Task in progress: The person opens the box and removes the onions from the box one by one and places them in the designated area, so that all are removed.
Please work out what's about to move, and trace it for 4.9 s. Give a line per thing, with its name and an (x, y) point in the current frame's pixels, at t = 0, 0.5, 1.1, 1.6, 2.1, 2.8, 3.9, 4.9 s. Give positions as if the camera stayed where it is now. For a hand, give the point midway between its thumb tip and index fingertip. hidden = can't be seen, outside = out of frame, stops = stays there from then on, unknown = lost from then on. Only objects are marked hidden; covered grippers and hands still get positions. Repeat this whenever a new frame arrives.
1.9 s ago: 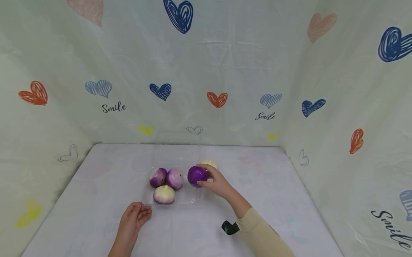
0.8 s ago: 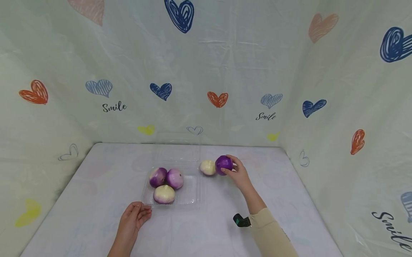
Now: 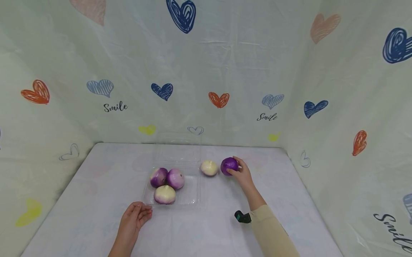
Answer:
right hand: (229, 165) (230, 165) (229, 167) (229, 168) (228, 169) (229, 172) (225, 172) (192, 185)

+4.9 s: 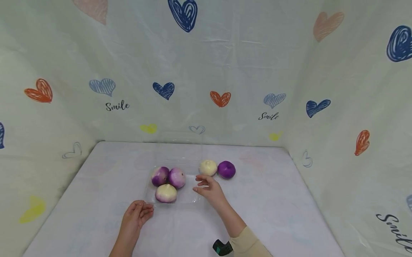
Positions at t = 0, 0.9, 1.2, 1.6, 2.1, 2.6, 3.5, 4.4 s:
cream onion with purple base: (166, 193) (166, 193) (166, 193) (166, 194) (166, 194) (166, 193) (178, 189) (214, 174)
right hand: (193, 184) (174, 193) (170, 195) (166, 196) (163, 197) (164, 195) (177, 190) (215, 177)

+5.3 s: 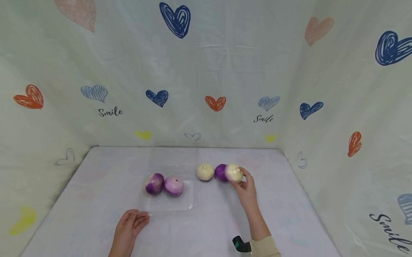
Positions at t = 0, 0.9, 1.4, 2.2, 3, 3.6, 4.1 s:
cream onion with purple base: (234, 173) (243, 172) stops
right hand: (235, 177) (244, 175) (243, 175) (242, 176) (242, 173) (229, 168) (208, 174)

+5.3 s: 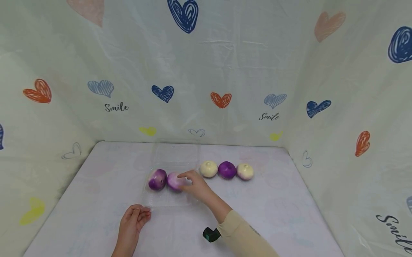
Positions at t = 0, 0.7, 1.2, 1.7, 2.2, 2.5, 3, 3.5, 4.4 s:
purple and lilac onion: (176, 181) (177, 182) (176, 183) (175, 183) (175, 184) (177, 185) (179, 184) (187, 178) (205, 176)
right hand: (175, 184) (171, 187) (170, 187) (169, 186) (169, 185) (170, 184) (173, 182) (183, 176) (202, 177)

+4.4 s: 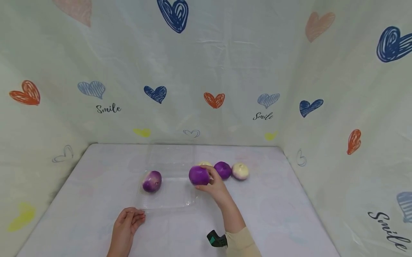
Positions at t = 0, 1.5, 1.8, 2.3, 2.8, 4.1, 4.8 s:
purple and lilac onion: (199, 176) (240, 180) (246, 180) (254, 175) (261, 174) (259, 172) (257, 173)
right hand: (196, 178) (241, 181) (247, 181) (257, 176) (264, 174) stops

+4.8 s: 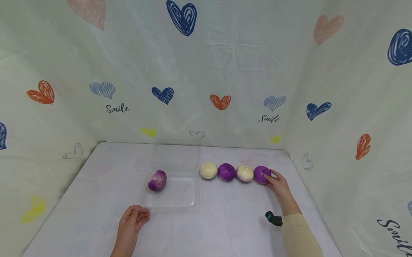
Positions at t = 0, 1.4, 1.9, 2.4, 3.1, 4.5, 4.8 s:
right hand: (267, 174) (266, 166) (247, 167) (225, 174) (193, 184) (155, 184) (152, 184)

